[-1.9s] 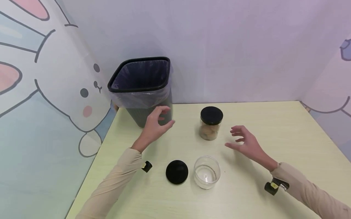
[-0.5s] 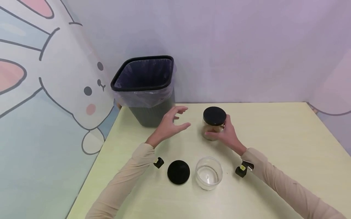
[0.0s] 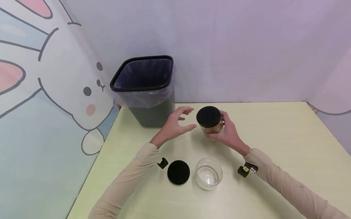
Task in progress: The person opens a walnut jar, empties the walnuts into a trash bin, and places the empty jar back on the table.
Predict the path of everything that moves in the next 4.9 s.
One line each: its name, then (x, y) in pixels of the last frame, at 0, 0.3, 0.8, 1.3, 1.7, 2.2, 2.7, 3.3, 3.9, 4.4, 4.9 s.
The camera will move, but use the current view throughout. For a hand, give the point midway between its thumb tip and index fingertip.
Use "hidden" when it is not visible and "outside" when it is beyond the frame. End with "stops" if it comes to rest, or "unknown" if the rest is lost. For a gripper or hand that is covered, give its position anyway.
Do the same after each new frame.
clear jar of walnuts: (212, 124) (211, 123) (209, 125) (209, 127) (209, 130) (206, 128) (203, 128) (205, 123) (206, 125) (207, 127) (207, 128)
black round jar lid: (208, 116) (206, 117) (201, 121) (198, 124) (197, 126) (194, 121) (193, 120) (194, 116) (194, 118) (195, 121) (194, 123)
left hand: (195, 117) (197, 117) (206, 121) (207, 127) (206, 127) (204, 120) (200, 115) (203, 115) (202, 118) (198, 126) (200, 120)
right hand: (212, 124) (211, 125) (208, 127) (208, 130) (207, 135) (204, 131) (201, 131) (205, 127) (207, 129) (207, 130) (208, 132)

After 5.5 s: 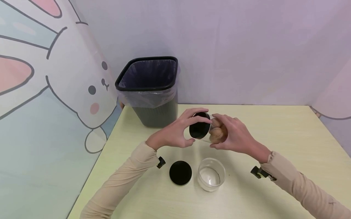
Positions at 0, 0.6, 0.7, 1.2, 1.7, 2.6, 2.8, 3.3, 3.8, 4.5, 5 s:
black round jar lid: (200, 125) (201, 126) (201, 126) (201, 127) (201, 127) (202, 129) (201, 129) (202, 129) (199, 127) (192, 127) (189, 129)
left hand: (201, 132) (207, 124) (207, 125) (206, 130) (206, 125) (205, 133) (204, 134) (208, 132) (205, 127) (198, 127) (195, 128)
right hand: (213, 132) (215, 134) (215, 133) (215, 133) (216, 135) (217, 136) (217, 136) (217, 136) (219, 135) stops

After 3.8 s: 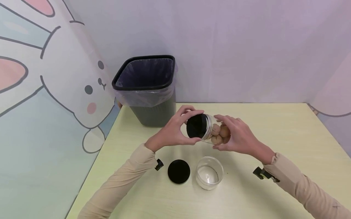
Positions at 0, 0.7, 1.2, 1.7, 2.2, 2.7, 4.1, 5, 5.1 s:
black round jar lid: (197, 126) (189, 127) (186, 128) (184, 131) (182, 132) (181, 134) (182, 142) (183, 147) (183, 147)
left hand: (202, 127) (195, 126) (192, 128) (190, 130) (188, 132) (187, 134) (188, 142) (188, 148) (188, 148)

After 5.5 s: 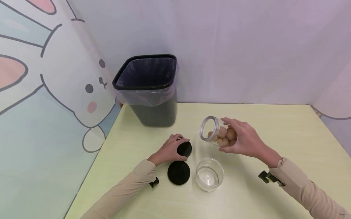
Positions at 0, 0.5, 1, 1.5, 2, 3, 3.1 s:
clear jar of walnuts: (218, 132) (222, 131) (223, 125) (226, 114) (224, 105) (213, 85) (213, 84)
left hand: (189, 151) (184, 144) (172, 132) (158, 121) (142, 110) (120, 90) (122, 90)
right hand: (223, 137) (226, 135) (227, 130) (231, 119) (228, 110) (220, 88) (218, 86)

